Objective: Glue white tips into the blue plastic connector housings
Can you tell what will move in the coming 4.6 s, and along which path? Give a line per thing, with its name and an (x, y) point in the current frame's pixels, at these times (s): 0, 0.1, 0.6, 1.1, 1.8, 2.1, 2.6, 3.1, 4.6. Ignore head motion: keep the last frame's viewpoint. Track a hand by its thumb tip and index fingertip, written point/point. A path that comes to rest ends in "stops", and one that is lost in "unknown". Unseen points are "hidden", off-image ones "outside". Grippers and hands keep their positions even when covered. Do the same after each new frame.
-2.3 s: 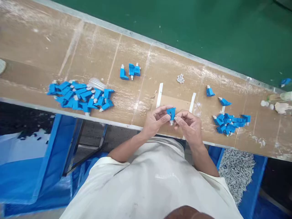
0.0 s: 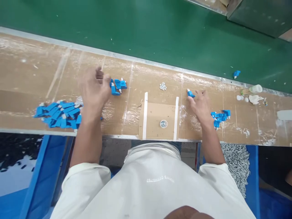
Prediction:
blue connector housing: (191, 94) (189, 94) (173, 114) (157, 110) (150, 114) (149, 114) (148, 114) (156, 124) (156, 128)
thin glue applicator stick: hidden hidden hidden (169, 114) (163, 118) (163, 119) (163, 123) (167, 122) (166, 123)
left hand: (115, 76)/(109, 68) (130, 86)/(127, 81) (173, 117)/(179, 110) (157, 106)/(160, 106) (150, 110)/(151, 110) (150, 110)/(150, 110) (148, 111)/(149, 109) (156, 121)/(159, 122) (156, 124)/(160, 125)
right hand: (188, 97)/(191, 94) (187, 96)/(189, 95) (176, 114)/(170, 117) (170, 117)/(169, 114) (163, 120)/(162, 119) (162, 119)/(162, 119) (163, 123)/(161, 124) (176, 119)/(174, 117) (176, 121)/(174, 120)

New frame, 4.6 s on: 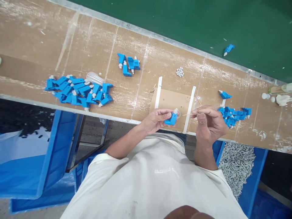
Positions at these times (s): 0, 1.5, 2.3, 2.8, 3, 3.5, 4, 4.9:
blue connector housing: (172, 119) (165, 118) (165, 118) (165, 113) (172, 108) (182, 113) (182, 114) (180, 115)
blue connector housing: (229, 49) (218, 75) (215, 75) stops
small white tip: hidden hidden hidden (191, 67) (189, 90) (190, 108) (188, 110) hidden
left hand: (173, 115)/(176, 116) (164, 112)/(168, 114) (164, 111)/(168, 114) (164, 106)/(167, 109) (171, 101)/(173, 102) (184, 106)/(182, 106) (184, 107)/(184, 108) (183, 109)/(183, 110)
right hand: (199, 114)/(195, 113) (218, 75)/(217, 71) (184, 69)/(181, 73) (189, 66)/(190, 70) (191, 87)/(189, 92) (192, 107)/(189, 111) (190, 108)/(189, 113) (185, 112)/(185, 108)

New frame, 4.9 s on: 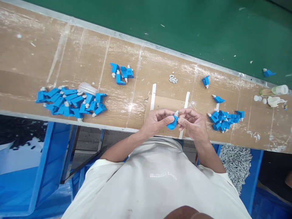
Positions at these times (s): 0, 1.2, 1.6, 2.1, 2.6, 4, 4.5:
blue connector housing: (173, 122) (110, 67) (111, 69) stops
blue connector housing: (206, 81) (206, 81) (210, 84) (189, 103) (158, 101) (155, 104) (152, 104)
blue connector housing: (268, 73) (268, 73) (268, 73) (268, 73) (257, 66) (231, 96) (231, 96)
thin glue applicator stick: hidden (199, 115) hidden hidden hidden (186, 108) (175, 118)
left hand: (175, 118)/(176, 117) (105, 60)/(104, 67) (152, 88)/(150, 83) (202, 111)/(195, 95) (164, 99)/(156, 92) (156, 105)/(156, 102) (154, 105)/(154, 102)
right hand: (177, 120)/(178, 115) (203, 123)/(198, 119) (210, 87)/(210, 86) (186, 115)/(182, 110) (253, 66)/(255, 64) (187, 113)/(187, 112) (174, 120)/(175, 119)

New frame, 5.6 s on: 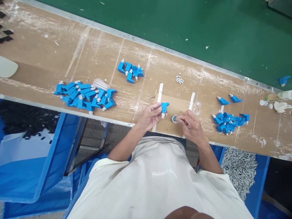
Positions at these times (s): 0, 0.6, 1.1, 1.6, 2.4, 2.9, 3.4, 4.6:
blue connector housing: (164, 108) (171, 112) (174, 116) (174, 117) (172, 116) (171, 116) (170, 116) (173, 116)
thin glue applicator stick: (179, 119) (186, 116) (182, 119) (181, 120) (183, 119) (183, 119) (180, 117) (179, 121)
left hand: (163, 109)/(168, 104) (170, 111)/(174, 110) (174, 115)/(177, 115) (174, 115)/(177, 115) (171, 116)/(176, 113) (170, 116)/(176, 113) (169, 115)/(174, 113) (171, 114)/(177, 112)
right hand: (179, 120)/(175, 120) (194, 116)/(193, 115) (189, 121)/(186, 120) (185, 122)/(182, 121) (194, 120)/(192, 119) (190, 120)/(188, 118) (184, 118)/(181, 117) (188, 123)/(183, 122)

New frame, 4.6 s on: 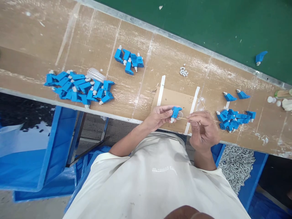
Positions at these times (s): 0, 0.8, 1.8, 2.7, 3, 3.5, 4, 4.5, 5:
blue connector housing: (176, 113) (175, 113) (172, 112) (174, 110) (173, 107) (179, 105) stops
small white tip: hidden hidden hidden hidden (192, 82) (185, 111) (183, 112) hidden hidden
left hand: (175, 111)/(180, 108) (175, 112)/(180, 110) (171, 110)/(177, 108) (172, 108)/(179, 106) (171, 106)/(177, 104) (179, 106)/(181, 99) (178, 108)/(180, 99) (180, 109)/(178, 99) (181, 111)/(181, 102)
right hand: (192, 121)/(188, 120) (184, 121)/(179, 120) (198, 100)/(194, 95) (189, 76)/(188, 78) (189, 81)/(190, 83) (188, 108)/(186, 110) (183, 111)/(183, 113) (181, 111)/(183, 112) (181, 113)/(185, 112)

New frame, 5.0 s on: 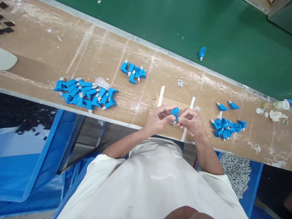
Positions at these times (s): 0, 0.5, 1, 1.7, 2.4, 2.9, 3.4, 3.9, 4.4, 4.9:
blue connector housing: (175, 114) (134, 76) (133, 80) stops
blue connector housing: (202, 53) (202, 53) (195, 47) (185, 111) (199, 161) (205, 168) (179, 125) (187, 135) (166, 112) (164, 112)
thin glue applicator stick: hidden hidden hidden hidden hidden hidden (191, 127) (191, 123) (190, 120) (178, 121)
left hand: (177, 119)/(177, 110) (140, 74)/(139, 70) (160, 111)/(163, 107) (185, 110)/(183, 99) (188, 140)/(189, 124) (191, 145)/(192, 126) (175, 120)/(176, 111) (173, 131)/(178, 118) (162, 111)/(166, 102) (162, 111)/(164, 104)
right hand: (177, 120)/(181, 120) (191, 108)/(191, 111) (189, 48)/(194, 49) (182, 112)/(182, 109) (188, 143)/(193, 143) (192, 150)/(203, 150) (194, 131)/(192, 126) (181, 129)/(180, 125) (188, 125)/(191, 119) (179, 122)/(178, 121)

